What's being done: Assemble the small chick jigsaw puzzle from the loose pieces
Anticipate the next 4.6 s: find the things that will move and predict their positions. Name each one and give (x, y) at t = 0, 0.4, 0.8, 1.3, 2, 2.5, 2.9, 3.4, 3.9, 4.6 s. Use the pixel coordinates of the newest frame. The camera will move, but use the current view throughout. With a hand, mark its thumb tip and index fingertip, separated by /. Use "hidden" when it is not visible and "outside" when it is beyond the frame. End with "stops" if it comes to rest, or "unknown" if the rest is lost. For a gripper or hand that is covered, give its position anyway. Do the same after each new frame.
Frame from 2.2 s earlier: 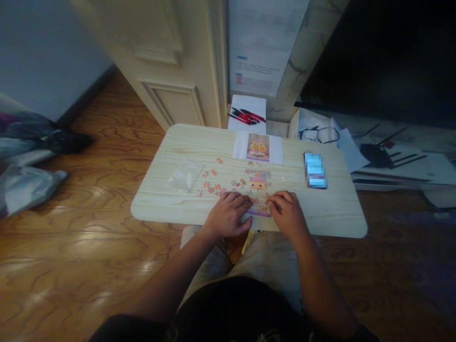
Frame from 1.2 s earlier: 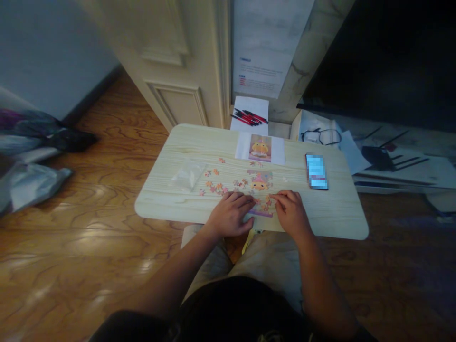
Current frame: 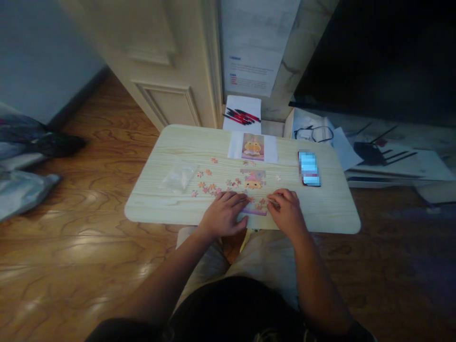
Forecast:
orange jigsaw piece: (212, 187) (212, 187) (212, 187) (212, 187) (212, 187) (212, 187) (212, 187) (212, 190) (215, 189) (247, 180)
left hand: (247, 219)/(252, 202) (247, 219)/(251, 203) (247, 219)/(250, 204) (242, 219)/(246, 211) (206, 218)/(210, 207) (214, 220)/(217, 203) (212, 222)/(216, 208) (206, 222)/(209, 214) (203, 219)/(207, 213) (222, 220)/(227, 212)
right hand: (270, 202)/(267, 197) (267, 204)/(265, 202) (265, 202)/(263, 202) (257, 202)/(253, 201) (224, 195)/(219, 191) (219, 194)/(216, 192) (219, 192)/(215, 190) (214, 190)/(212, 190) (214, 191)/(215, 188) (254, 184)/(249, 182)

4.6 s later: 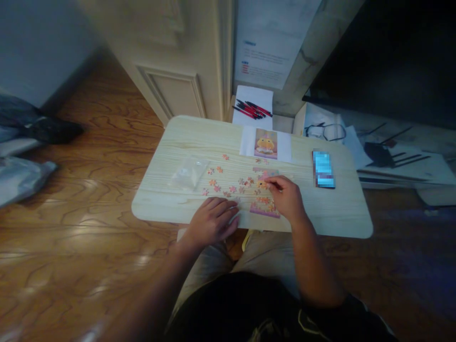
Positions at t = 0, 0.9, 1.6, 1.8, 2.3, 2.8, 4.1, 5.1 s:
orange jigsaw piece: (261, 180) (277, 194) (274, 193) (274, 193) (273, 195) (271, 197) stops
left hand: (236, 220)/(241, 212) (265, 224)/(270, 209) (264, 223)/(267, 212) (263, 223)/(265, 215) (263, 225)/(267, 214) (264, 224)/(267, 211) (264, 224)/(268, 211) (264, 224)/(270, 206)
right hand: (269, 184)/(264, 182) (280, 192)/(280, 192) (277, 192)/(275, 191) (276, 193)/(274, 191) (277, 194)/(274, 192) (276, 197)/(273, 195) (275, 197)/(273, 198) (277, 202)/(276, 202)

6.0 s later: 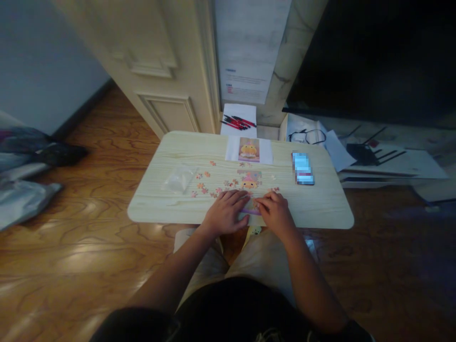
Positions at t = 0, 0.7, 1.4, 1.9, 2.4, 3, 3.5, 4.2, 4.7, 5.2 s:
left hand: (247, 218)/(251, 199) (247, 218)/(251, 199) (248, 220)/(251, 200) (216, 204)/(211, 177) (204, 216)/(198, 180) (224, 206)/(217, 177) (218, 210)/(212, 183) (217, 211)/(210, 185) (214, 209)/(206, 187) (210, 206)/(198, 183)
right hand: (260, 205)/(254, 201) (255, 207)/(252, 198) (254, 210)/(250, 198) (238, 200)/(238, 178) (226, 188)/(223, 179) (230, 184)/(225, 179) (230, 194)/(226, 189) (228, 193)/(227, 189) (223, 196)/(220, 191) (216, 202)/(212, 198)

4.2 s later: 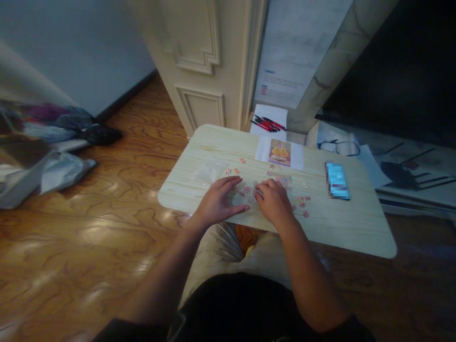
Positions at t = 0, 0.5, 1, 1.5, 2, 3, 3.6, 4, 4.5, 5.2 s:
pink patterned jigsaw piece: hidden hidden hidden (232, 187) (252, 187) (289, 186) (295, 189) (305, 197) stops
left hand: (246, 209)/(243, 181) (244, 206)/(238, 182) (240, 203)/(231, 177) (239, 205)/(223, 171) (241, 203)/(230, 176) (284, 209)/(286, 196) (283, 207)/(285, 193) (283, 208)/(283, 195) (288, 219)/(290, 191) (283, 204)/(285, 179)
right hand: (257, 193)/(256, 189) (251, 194)/(249, 189) (244, 200)/(240, 195) (232, 188)/(234, 189) (235, 189)/(233, 187) (294, 188)/(290, 188) (299, 191)/(295, 190) (309, 197)/(304, 196) (295, 207)/(295, 190) (319, 204)/(312, 194)

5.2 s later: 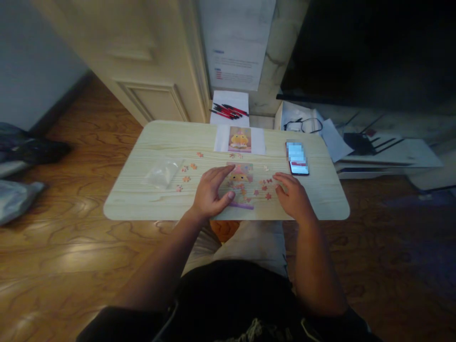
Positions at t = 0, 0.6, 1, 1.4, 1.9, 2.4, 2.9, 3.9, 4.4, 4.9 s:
pale pink jigsaw piece: hidden hidden (209, 194) (209, 194) (254, 169) (249, 169) (259, 167) hidden hidden hidden
left hand: (235, 193)/(236, 168) (205, 184)/(206, 173) (186, 189)/(192, 182) (183, 190)/(188, 184) (240, 197)/(245, 185) (247, 197)/(247, 183) (247, 198)/(248, 183) (228, 199)/(223, 175) (246, 204)/(246, 189) (243, 209)/(247, 197)
right hand: (278, 186)/(271, 177) (255, 190)/(249, 187) (219, 194)/(218, 193) (212, 195)/(208, 195) (255, 170)/(253, 167) (253, 170)/(248, 169) (261, 168)/(258, 166) (258, 193)/(257, 177) (270, 192)/(268, 180) (251, 188)/(240, 180)

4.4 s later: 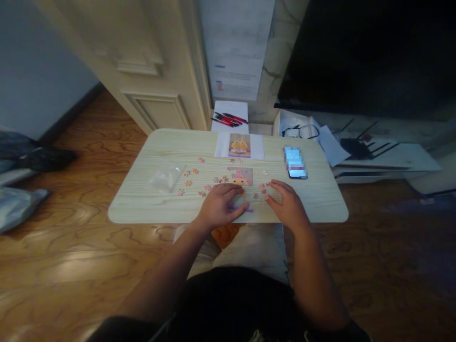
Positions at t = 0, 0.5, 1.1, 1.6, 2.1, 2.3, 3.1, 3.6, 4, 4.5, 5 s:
left hand: (246, 206)/(246, 192) (243, 212)/(247, 200) (238, 212)/(242, 200) (210, 199)/(209, 187) (201, 198)/(194, 183) (203, 200)/(194, 183) (208, 206)/(204, 185) (209, 206)/(205, 186) (211, 210)/(210, 187) stops
right hand: (269, 195)/(267, 184) (251, 192)/(240, 184) (256, 192)/(244, 183) (240, 195)/(232, 191) (238, 197)/(230, 194) (234, 199)/(227, 195) (233, 199)/(227, 194) (232, 200)/(227, 195) (226, 203)/(219, 193) (228, 203)/(222, 189) (228, 203)/(223, 189)

